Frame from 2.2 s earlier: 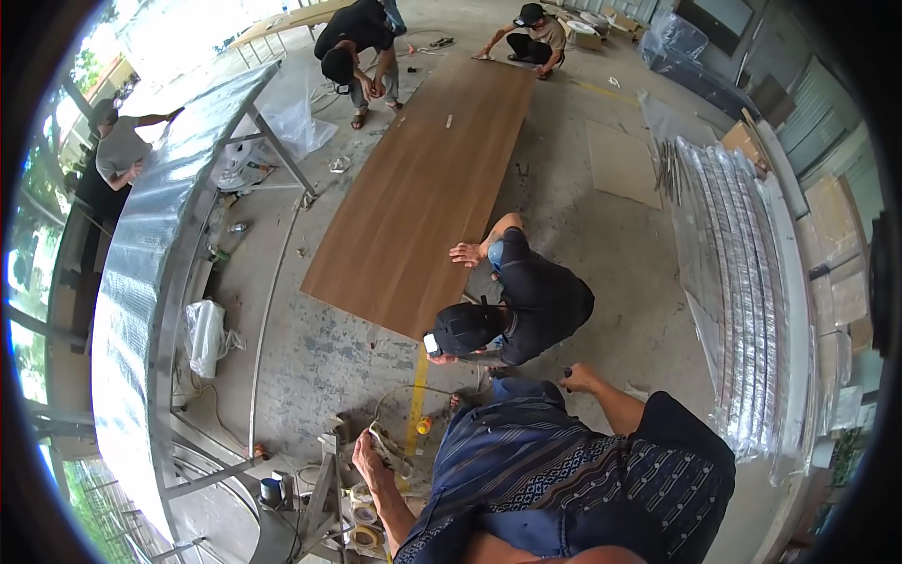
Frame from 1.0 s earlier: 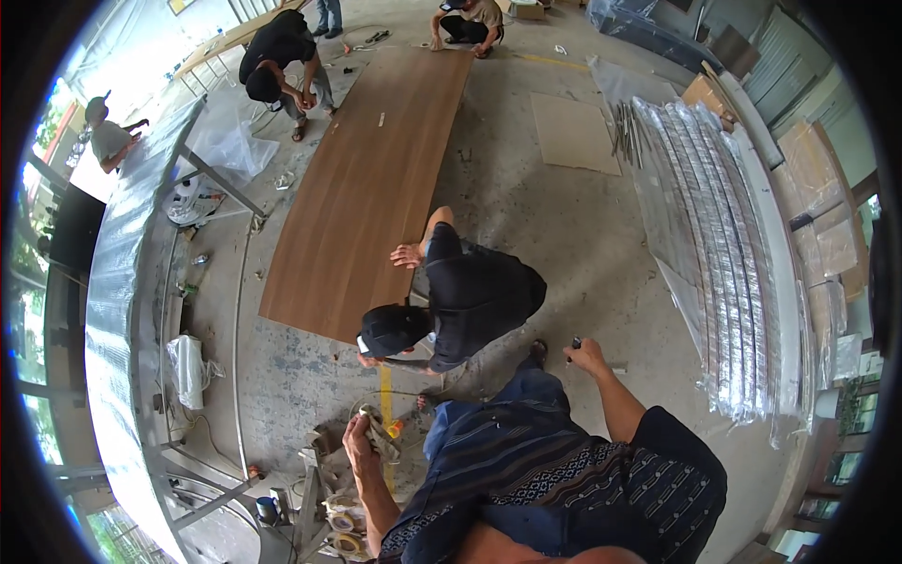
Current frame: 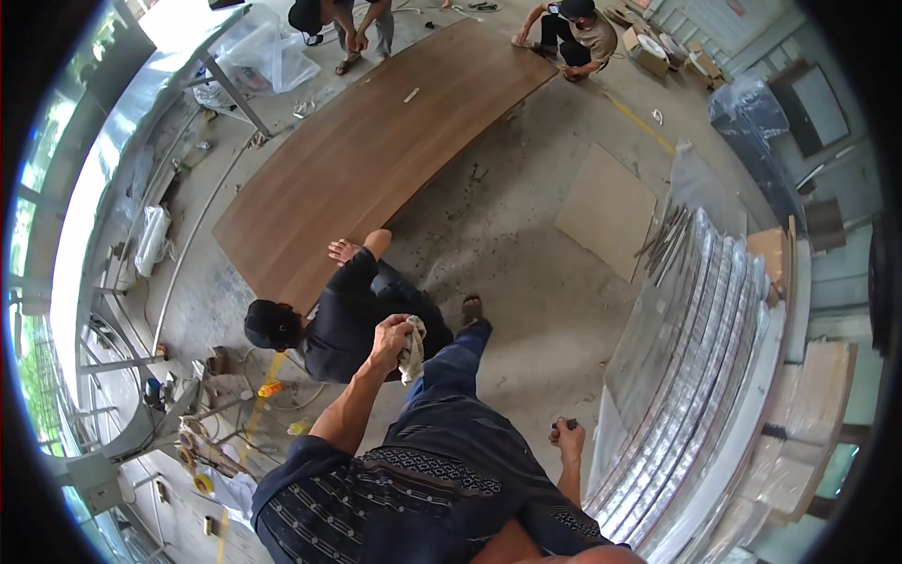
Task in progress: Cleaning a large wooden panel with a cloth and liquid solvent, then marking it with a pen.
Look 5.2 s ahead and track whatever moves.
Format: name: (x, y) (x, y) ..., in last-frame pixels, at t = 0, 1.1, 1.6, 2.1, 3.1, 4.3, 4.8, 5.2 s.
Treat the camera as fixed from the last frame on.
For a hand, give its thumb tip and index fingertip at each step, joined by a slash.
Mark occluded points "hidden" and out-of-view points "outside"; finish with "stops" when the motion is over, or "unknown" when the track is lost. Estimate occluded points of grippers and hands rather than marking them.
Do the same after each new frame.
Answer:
off-white cleaning rag: (411, 348) (461, 275) (462, 228) (501, 256) (546, 184) (479, 452) (381, 501) (264, 475)
small dark hand tool: (569, 424) (629, 180) hidden hidden (476, 129) (473, 449) (359, 510) (242, 461)
left hand: (411, 324)/(415, 320) (435, 235)/(443, 256) (441, 199)/(442, 209) (493, 220)/(495, 230) (522, 176)/(531, 178) (480, 446)/(474, 472) (416, 520)/(399, 527) outside
right hand: (558, 419)/(554, 425) (619, 179)/(619, 187) (597, 149)/(596, 151) (564, 117)/(562, 119) (482, 124)/(479, 131) (486, 442)/(476, 444) (369, 508)/(368, 506) (248, 468)/(244, 461)

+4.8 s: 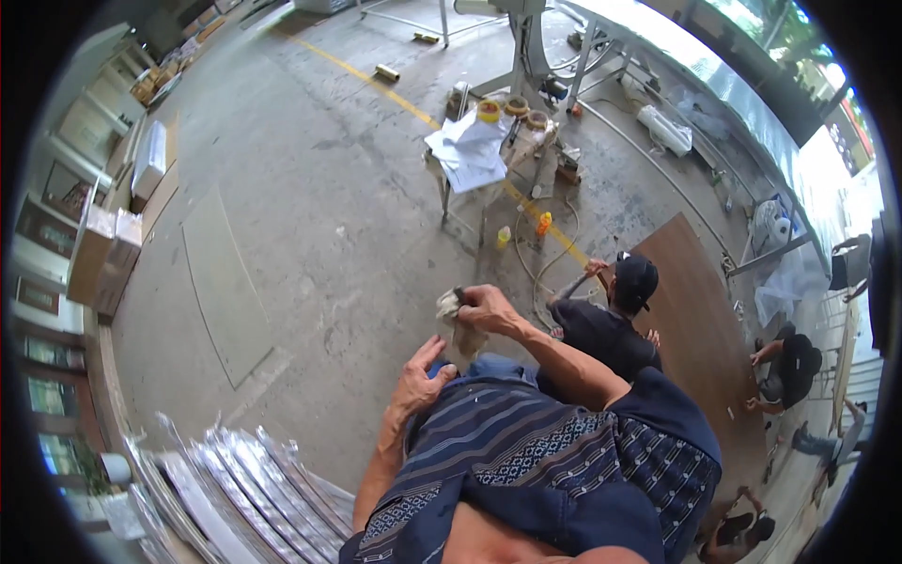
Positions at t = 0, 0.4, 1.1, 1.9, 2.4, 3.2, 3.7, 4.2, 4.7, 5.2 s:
off-white cleaning rag: (459, 321) (501, 194) (506, 185) (495, 150) stops
small dark hand tool: (459, 296) (515, 177) (524, 180) hidden hidden hidden hidden hidden hidden hidden
left hand: (448, 362)/(428, 333) (338, 240)/(341, 247) (289, 243)/(287, 253) outside outside outside outside outside outside outside
right hand: (462, 309)/(458, 306) (508, 180)/(512, 178) (518, 184)/(532, 186) outside outside outside outside outside outside (518, 20)/(520, 23)

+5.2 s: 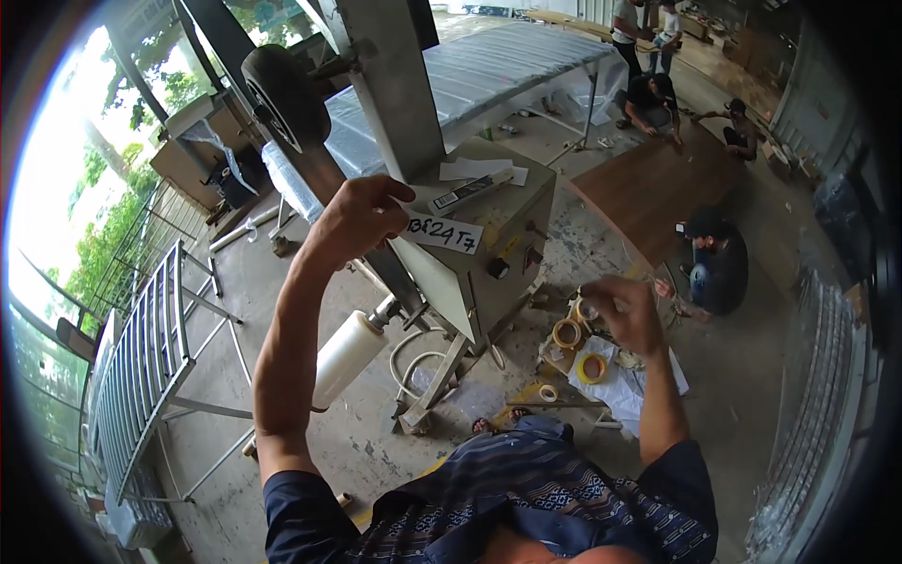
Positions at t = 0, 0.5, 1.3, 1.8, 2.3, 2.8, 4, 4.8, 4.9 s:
white paper label with handwritten code: (443, 233) (421, 223) hidden hidden hidden hidden hidden hidden hidden
left hand: (401, 220)/(408, 201) (388, 199)/(394, 184) (345, 364)/(345, 357) (572, 414)/(556, 422) (665, 401)/(665, 403) (670, 374)/(662, 380) (699, 327)/(698, 333) (727, 295)/(728, 299) (734, 294)/(734, 299)
right hand: (595, 297)/(589, 294) (582, 418)/(578, 413) (631, 502)/(627, 506) (665, 508)/(661, 512) (676, 527)/(673, 530) (713, 484)/(711, 489) (788, 411)/(784, 419) (799, 363)/(796, 369) (804, 353)/(801, 359)

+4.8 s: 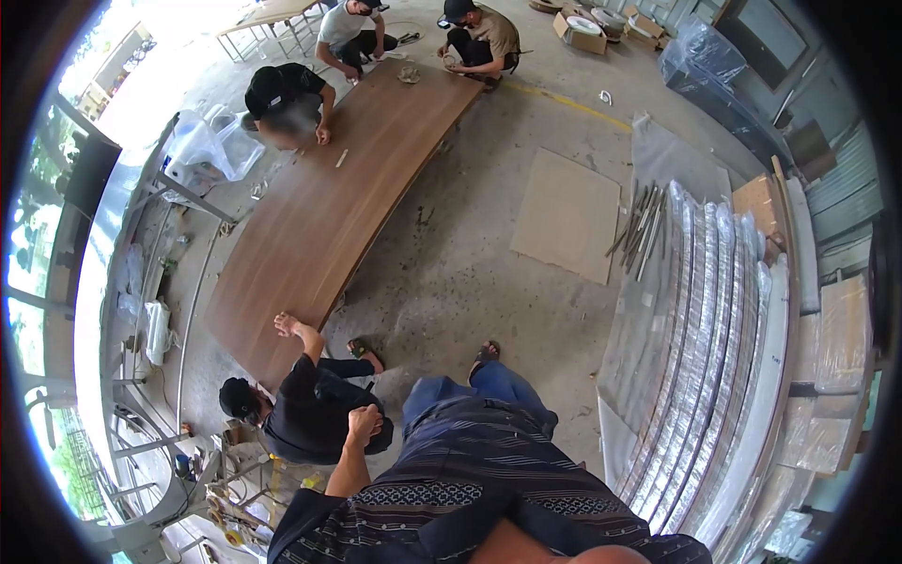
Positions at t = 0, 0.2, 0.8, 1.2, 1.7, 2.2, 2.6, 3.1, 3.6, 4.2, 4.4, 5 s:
left hand: (375, 408)/(378, 413) (393, 396)/(397, 402) (425, 293)/(425, 302) (415, 336)/(412, 339) (429, 347)/(424, 348) (472, 342)/(471, 348) (486, 355)/(496, 357) (475, 405)/(482, 408) (464, 394)/(469, 393) (435, 376)/(453, 380) (414, 399)/(429, 399) (402, 396)/(416, 396)
right hand: (541, 490)/(539, 494) (560, 468)/(558, 472) (570, 330)/(567, 337) (571, 281)/(565, 287) (583, 282)/(576, 287) (606, 238)/(609, 244) (576, 195)/(582, 200) (537, 216)/(544, 221) (494, 212)/(501, 215) (439, 205)/(447, 207) (450, 219)/(461, 224) (466, 223)/(474, 230)

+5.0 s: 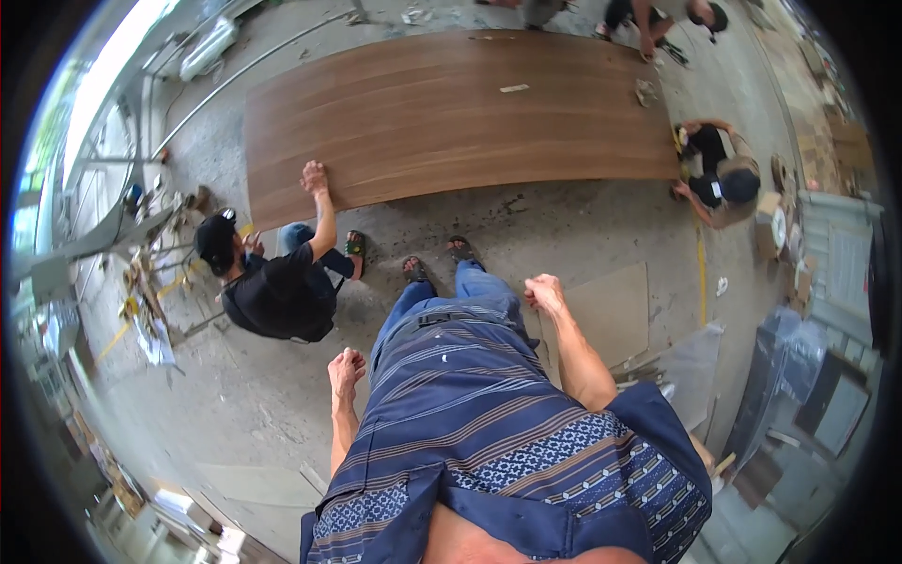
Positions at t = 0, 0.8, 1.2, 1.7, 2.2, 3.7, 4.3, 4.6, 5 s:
left hand: (349, 347)/(358, 352) (385, 357)/(395, 363) (388, 363)/(400, 366) (381, 421)/(389, 424) (288, 431)/(297, 432) (165, 254)/(168, 255) (165, 261)/(166, 259) (159, 294)/(162, 294) (183, 315)/(186, 317)
right hand: (529, 279)/(528, 289) (538, 248)/(539, 255) (525, 242)/(528, 248) (428, 254)/(436, 262) (326, 322)/(331, 323) (285, 389)/(287, 396) (278, 383)/(281, 390) (267, 373)/(271, 382) (211, 322)/(220, 324)

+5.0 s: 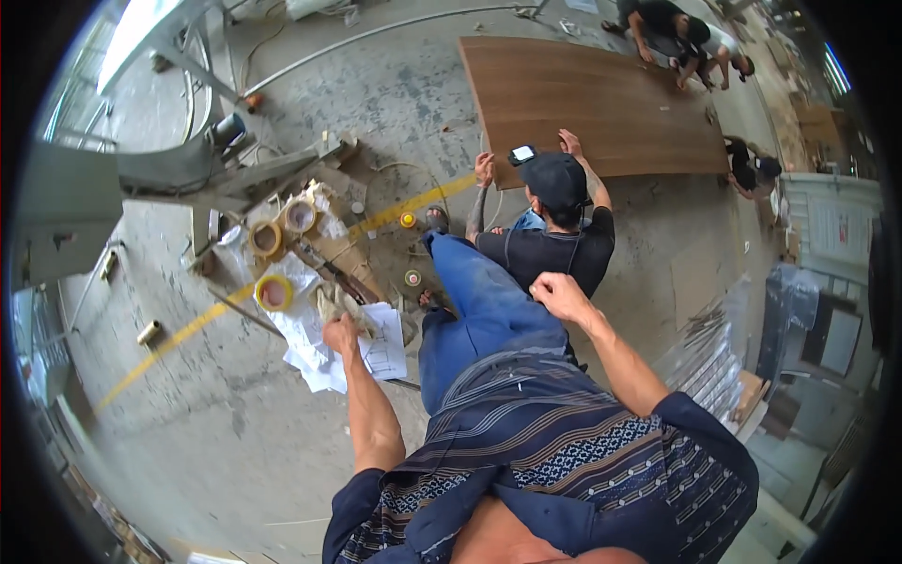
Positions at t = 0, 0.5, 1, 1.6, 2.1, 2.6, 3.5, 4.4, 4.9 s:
off-white cleaning rag: (342, 307) (399, 207) outside outside outside (584, 54) (559, 59) (576, 94) (574, 94)
small thin metal blade: hidden (366, 255) (426, 48) (439, 59) (462, 59) (466, 35) (495, 47) (501, 57) (503, 61)
left hand: (345, 316)/(342, 320) (372, 283)/(370, 289) (389, 43)/(371, 81) outside outside (595, 58)/(592, 62) (537, 82)/(531, 90) (590, 106)/(590, 114) (588, 108)/(587, 114)
right hand: (532, 289)/(535, 292) (391, 234)/(358, 222) (433, 48)/(433, 53) (447, 63)/(443, 64) (463, 58)/(464, 61) (469, 34)/(465, 39) (498, 48)/(498, 49) (502, 57)/(503, 59) (501, 60)/(503, 62)

